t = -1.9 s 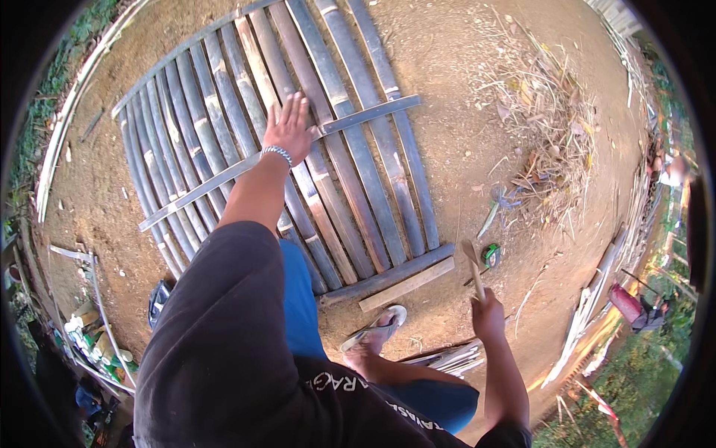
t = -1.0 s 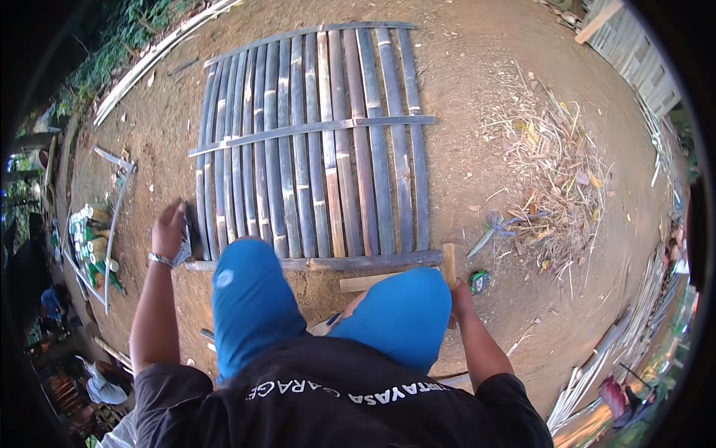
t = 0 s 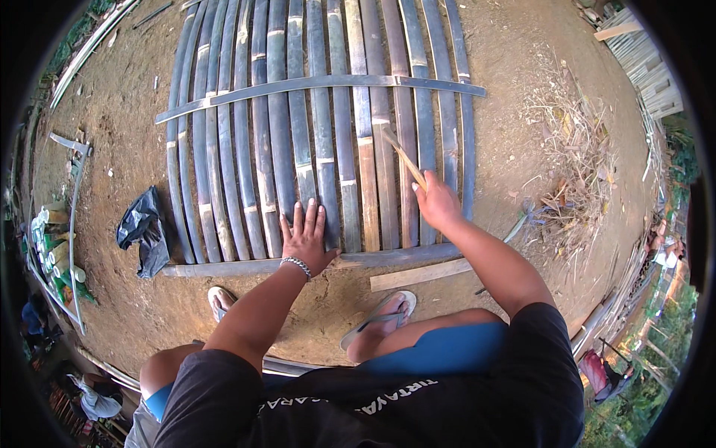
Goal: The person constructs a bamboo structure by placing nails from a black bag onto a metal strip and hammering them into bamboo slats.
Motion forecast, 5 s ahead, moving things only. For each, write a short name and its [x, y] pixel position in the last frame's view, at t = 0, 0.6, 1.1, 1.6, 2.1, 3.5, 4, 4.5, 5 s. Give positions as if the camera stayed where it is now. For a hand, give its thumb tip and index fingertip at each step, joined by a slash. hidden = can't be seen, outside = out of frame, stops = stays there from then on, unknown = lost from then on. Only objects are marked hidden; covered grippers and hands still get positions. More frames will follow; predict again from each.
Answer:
wooden-handled hammer: [412, 169] [418, 152] [419, 150] [424, 149] [424, 150] [421, 157] [459, 180] [424, 154] [407, 137]
small metal nail: hidden hidden hidden hidden hidden hidden hidden [359, 142] [358, 112]
left hand: [337, 250]/[319, 206] [221, 242]/[221, 211] [134, 241]/[137, 240] [165, 226]/[163, 220] [163, 219]/[162, 215] [136, 217]/[136, 217] [250, 179]/[246, 174] [360, 140]/[361, 129] [366, 147]/[364, 146]
right hand: [417, 186]/[425, 182] [399, 178]/[427, 167] [395, 179]/[429, 162] [404, 176]/[431, 162] [404, 177]/[426, 164] [407, 176]/[427, 168] [448, 201]/[459, 192] [413, 189]/[431, 181] [385, 167]/[413, 155]

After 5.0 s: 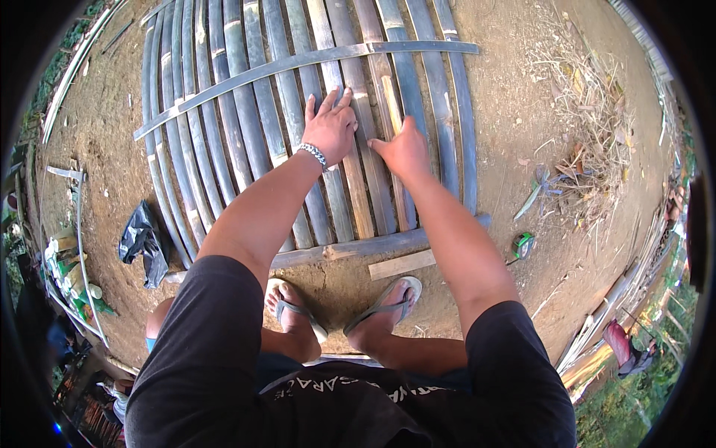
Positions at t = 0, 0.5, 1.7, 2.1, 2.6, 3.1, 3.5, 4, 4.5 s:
wooden-handled hammer: [394, 108] [397, 105] [396, 98] [373, 85] [388, 77] [389, 77] [384, 79] [394, 68] [367, 79]
small metal nail: [333, 89] [328, 59] [350, 54] [348, 54] [352, 54] hidden hidden hidden hidden
left hand: [349, 125]/[347, 124] [339, 53]/[335, 52] [348, 55]/[345, 54] [348, 54]/[346, 52] [345, 51]/[348, 49] [339, 43]/[344, 22] [335, 53]/[344, 31] stops
right hand: [372, 144]/[403, 128] [373, 142]/[404, 131] [379, 124]/[396, 120] [373, 110]/[385, 96] [381, 102]/[397, 94] [381, 100]/[398, 94] [379, 103]/[396, 92] [383, 96]/[397, 77] [365, 105]/[379, 103]

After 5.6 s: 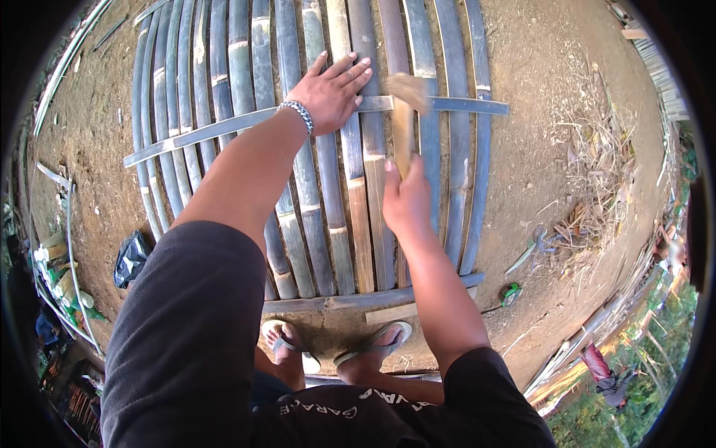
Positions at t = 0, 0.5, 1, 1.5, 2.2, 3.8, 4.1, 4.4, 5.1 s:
wooden-handled hammer: [404, 131] [392, 140] [380, 227] [365, 263] [366, 256] [342, 260] [363, 245] [366, 248] [378, 201]
small metal nail: hidden hidden hidden hidden hidden hidden [338, 104] [350, 88] [352, 98]
left hand: [355, 94]/[368, 68] [356, 94]/[368, 66] [329, 95]/[315, 57] [178, 290]/[174, 283] [158, 258]/[157, 253] [190, 209]/[188, 198] [340, 105]/[334, 98] [351, 87]/[344, 81] [352, 99]/[346, 96]
right hand: [391, 164]/[403, 157] [392, 173]/[405, 171] [366, 255]/[380, 251] [365, 293]/[381, 277] [366, 285]/[377, 274] [340, 290]/[359, 270] [350, 276]/[368, 262] [349, 283]/[364, 268] [358, 230]/[372, 216]

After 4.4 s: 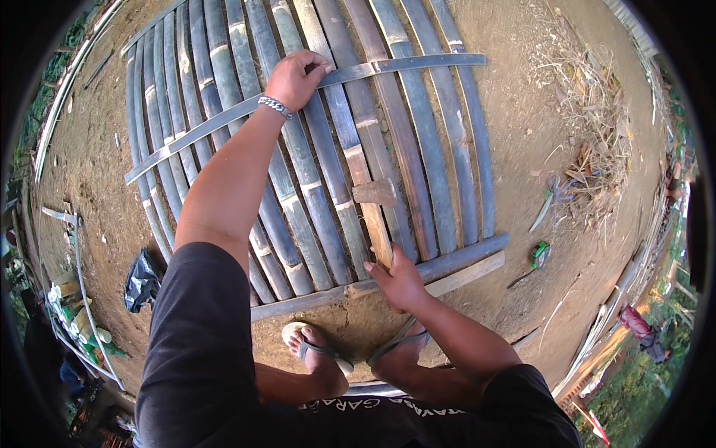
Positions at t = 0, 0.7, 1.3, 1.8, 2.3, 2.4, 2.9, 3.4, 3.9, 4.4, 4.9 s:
wooden-handled hammer: [378, 228] [380, 171] [363, 113] [360, 105] [371, 99] [371, 99] [372, 108] [363, 103] [385, 96] [433, 142] [361, 102]
left hand: [330, 68]/[323, 66] [333, 79]/[328, 78] [330, 78]/[327, 79] [331, 81]/[326, 80] [330, 81]/[329, 81] [323, 76]/[328, 76] [292, 53]/[276, 36] [298, 58]/[289, 38] [296, 58]/[287, 38] [299, 56]/[292, 36] [295, 57]/[286, 36]
right hand: [367, 267]/[380, 251] [365, 203]/[377, 190] [364, 147]/[376, 126] [363, 140]/[376, 118] [369, 135]/[383, 116] [370, 132]/[385, 114] [367, 138]/[383, 129] [368, 136]/[379, 115] [372, 134]/[383, 122] [376, 144]/[385, 136] [364, 134]/[379, 134]

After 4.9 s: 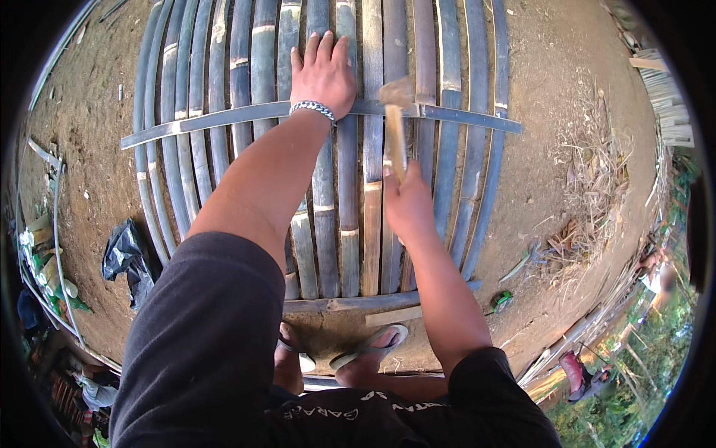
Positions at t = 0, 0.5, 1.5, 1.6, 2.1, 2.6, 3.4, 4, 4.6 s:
wooden-handled hammer: [396, 134] [412, 186] [378, 259] [376, 259] [370, 263] [370, 260] [343, 258] [348, 255] [371, 238]
left hand: [344, 60]/[342, 34] [347, 57]/[345, 31] [143, 253]/[143, 251] [145, 246]/[144, 244] [147, 240]/[145, 239] [150, 249]/[149, 244] [140, 254]/[140, 252] [221, 166]/[222, 158] [350, 81]/[346, 76]
right hand: [390, 169]/[402, 170] [397, 211]/[407, 211] [371, 283]/[378, 282] [370, 283]/[376, 281] [363, 289]/[369, 283] [360, 286]/[367, 279] [338, 291]/[354, 280] [339, 287]/[355, 273] [351, 272]/[359, 260]

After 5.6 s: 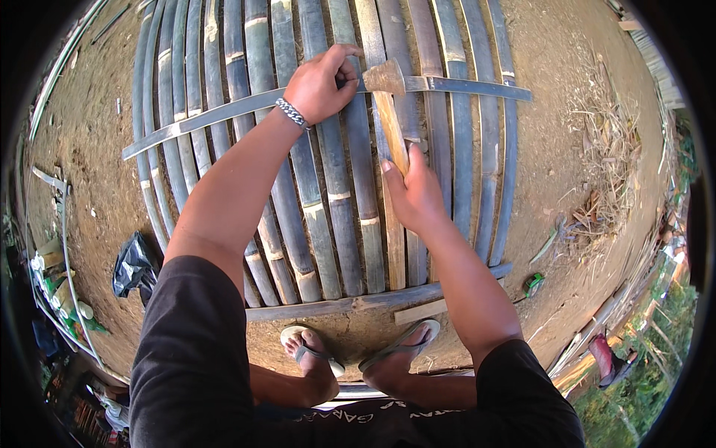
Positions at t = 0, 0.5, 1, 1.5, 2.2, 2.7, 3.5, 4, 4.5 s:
wooden-handled hammer: [389, 123] [388, 116] [398, 115] [397, 121] [395, 116] [402, 120] [391, 129] [422, 124] [384, 131]
left hand: [351, 82]/[357, 53] [353, 82]/[353, 48] [351, 83]/[350, 47] [352, 82]/[350, 81] [353, 82]/[348, 81] [330, 56]/[332, 49] [308, 51]/[303, 30] stops
right hand: [387, 162]/[401, 151] [390, 154]/[404, 135] [393, 152]/[410, 137] [392, 155]/[409, 141] [388, 153]/[403, 136] [395, 151]/[408, 146] [389, 168]/[400, 144] [393, 157]/[405, 146] [381, 166]/[394, 165]

